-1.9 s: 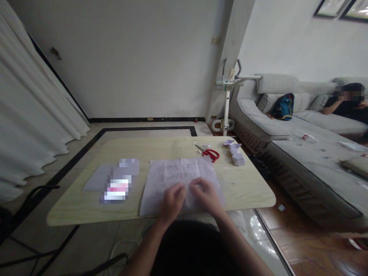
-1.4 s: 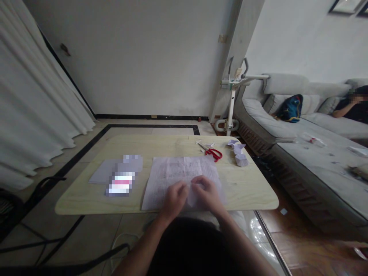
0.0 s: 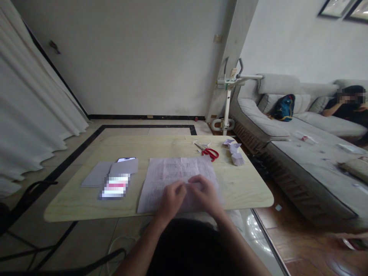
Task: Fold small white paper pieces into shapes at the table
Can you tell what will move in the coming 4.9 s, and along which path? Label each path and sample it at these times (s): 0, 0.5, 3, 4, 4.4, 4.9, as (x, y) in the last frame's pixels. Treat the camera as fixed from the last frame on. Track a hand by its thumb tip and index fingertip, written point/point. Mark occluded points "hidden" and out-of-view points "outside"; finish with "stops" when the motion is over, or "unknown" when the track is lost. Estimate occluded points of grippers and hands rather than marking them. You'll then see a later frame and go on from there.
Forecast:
small white folded paper: (187, 186) (198, 181) (197, 176) (200, 175) (188, 177) (186, 180)
left hand: (184, 187)/(186, 194) (174, 175)/(179, 179) (190, 181)/(183, 199) (193, 186)/(188, 198) (187, 175)/(188, 178) (182, 176)/(183, 179)
right hand: (190, 185)/(189, 184) (195, 181)/(194, 180) (203, 172)/(205, 173) (202, 169)/(204, 170) (191, 177)/(191, 176) (188, 182)/(187, 177)

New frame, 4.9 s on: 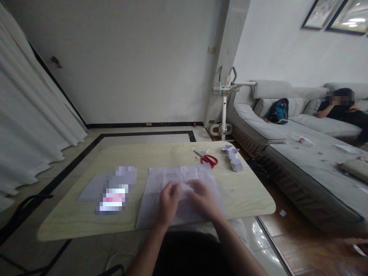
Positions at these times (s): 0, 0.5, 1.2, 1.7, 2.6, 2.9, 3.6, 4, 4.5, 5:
left hand: (181, 184)/(183, 187) (180, 187)/(181, 189) (180, 187)/(182, 187) (180, 188)/(182, 187) (186, 190)/(185, 184) stops
right hand: (188, 191)/(187, 186) (188, 193)/(187, 192) (187, 201)/(183, 190) (185, 199)/(185, 188) (191, 191)/(188, 189) (191, 189)/(189, 190) (191, 190)/(189, 193) (191, 191)/(190, 183) (190, 191)/(190, 187) (190, 191)/(189, 190)

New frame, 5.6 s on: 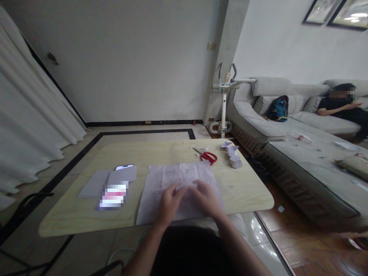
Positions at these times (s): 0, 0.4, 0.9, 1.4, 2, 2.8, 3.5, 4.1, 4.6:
left hand: (185, 187)/(184, 187) (186, 187)/(185, 186) (185, 186)/(184, 186) (183, 184)/(183, 192) (186, 188)/(184, 187) (182, 185)/(182, 194) (186, 188)/(184, 189) (184, 185)/(184, 192) (183, 185)/(184, 195)
right hand: (190, 187)/(190, 189) (190, 186)/(190, 188) (189, 187)/(190, 191) (191, 185)/(193, 193) (191, 186)/(193, 194) (192, 184)/(193, 193) (192, 185)/(197, 195) stops

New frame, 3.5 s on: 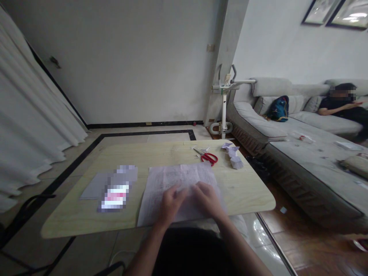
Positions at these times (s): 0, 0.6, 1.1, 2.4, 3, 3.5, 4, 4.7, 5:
right hand: (193, 186)/(197, 197) (192, 187)/(196, 197) (193, 187)/(198, 197) (192, 188)/(193, 193) (193, 188)/(193, 189) (191, 191)/(190, 187) (191, 190)/(188, 187) (192, 190)/(189, 190) (193, 189)/(189, 190)

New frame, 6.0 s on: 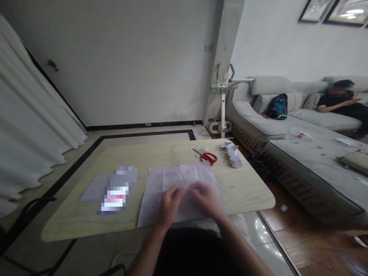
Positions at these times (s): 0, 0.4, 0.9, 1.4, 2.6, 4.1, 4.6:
left hand: (184, 188)/(186, 193) (184, 188)/(185, 194) (186, 189)/(186, 191) (182, 187)/(185, 194) (179, 185)/(184, 189) (186, 190)/(186, 184) (189, 193)/(189, 187)
right hand: (190, 190)/(188, 192) (190, 190)/(189, 193) (190, 190)/(190, 194) (191, 189)/(190, 191) (191, 188)/(191, 195) (194, 185)/(196, 194) (195, 184)/(196, 192)

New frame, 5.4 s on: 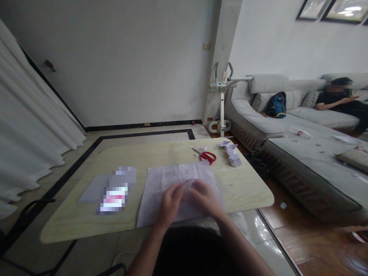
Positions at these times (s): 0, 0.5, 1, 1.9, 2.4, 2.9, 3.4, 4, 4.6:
left hand: (184, 187)/(185, 184) (184, 189)/(185, 187) (184, 188)/(183, 188) (182, 187)/(182, 186) (180, 186)/(181, 185) (180, 186)/(180, 184) (184, 188)/(185, 190) (185, 190)/(188, 186) (188, 193)/(187, 184)
right hand: (189, 189)/(188, 191) (188, 190)/(189, 190) (189, 190)/(187, 186) (187, 192)/(188, 180) (190, 192)/(187, 186) stops

